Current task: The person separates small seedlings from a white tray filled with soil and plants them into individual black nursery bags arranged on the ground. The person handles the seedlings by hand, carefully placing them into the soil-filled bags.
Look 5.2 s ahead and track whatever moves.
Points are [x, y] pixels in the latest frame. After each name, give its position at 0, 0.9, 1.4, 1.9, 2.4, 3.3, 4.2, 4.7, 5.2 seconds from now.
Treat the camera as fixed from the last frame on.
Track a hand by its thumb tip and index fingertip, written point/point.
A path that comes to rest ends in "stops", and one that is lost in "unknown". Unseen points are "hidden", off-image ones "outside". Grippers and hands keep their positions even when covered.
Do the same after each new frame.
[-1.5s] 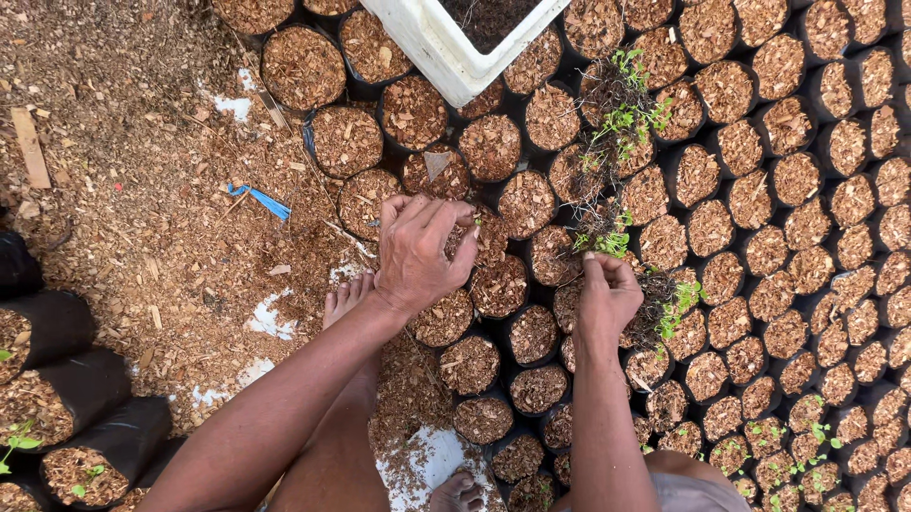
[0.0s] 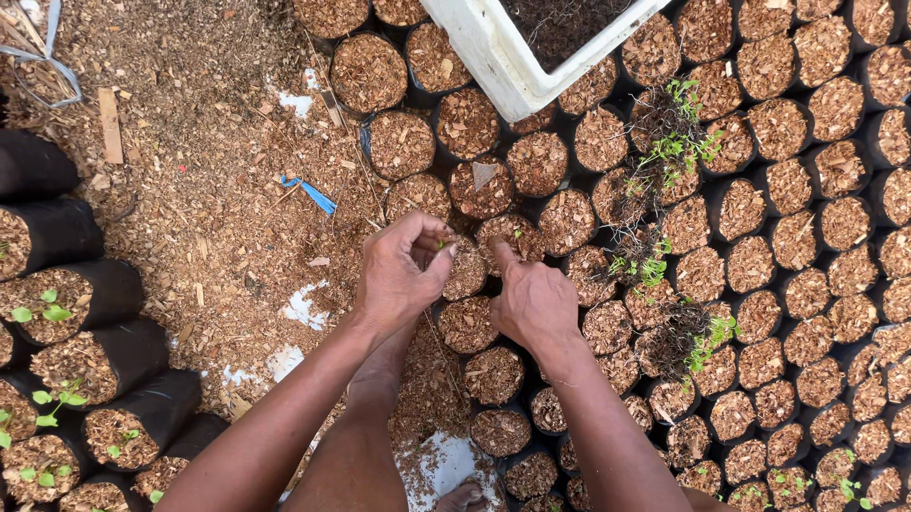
small green seedling: [446, 243] hidden hidden [494, 259] stops
left hand: [446, 250]/[448, 239] [477, 250]/[487, 252] [490, 260]/[499, 260] [492, 254]/[498, 250] [492, 253]/[501, 244] [490, 258]/[489, 236] [517, 260]/[519, 240] [597, 307]/[604, 265] [591, 302]/[604, 267]
right hand: [505, 299]/[502, 249] [509, 280]/[505, 268] [509, 302]/[509, 253] [512, 295]/[502, 233] [504, 304]/[507, 270] [514, 276]/[517, 268] [607, 271]/[615, 275] [623, 302]/[625, 300] [601, 309]/[602, 301]

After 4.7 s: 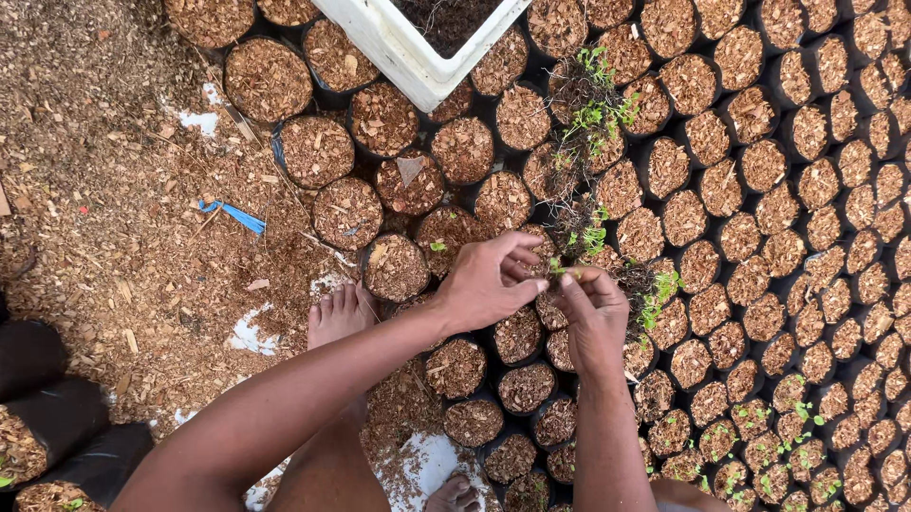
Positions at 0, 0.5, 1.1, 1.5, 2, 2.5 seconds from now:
small green seedling: [555, 266] [540, 271] [486, 245] [421, 233] hidden hidden
left hand: [537, 286]/[539, 243] [533, 282]/[541, 244] [483, 253]/[489, 233] [421, 242]/[429, 229] [438, 250]/[447, 254] [453, 247]/[457, 261]
right hand: [566, 276]/[568, 274] [547, 286]/[548, 278] [559, 266]/[565, 254] [477, 304]/[470, 252] [473, 305]/[471, 261] [456, 298]/[469, 277]

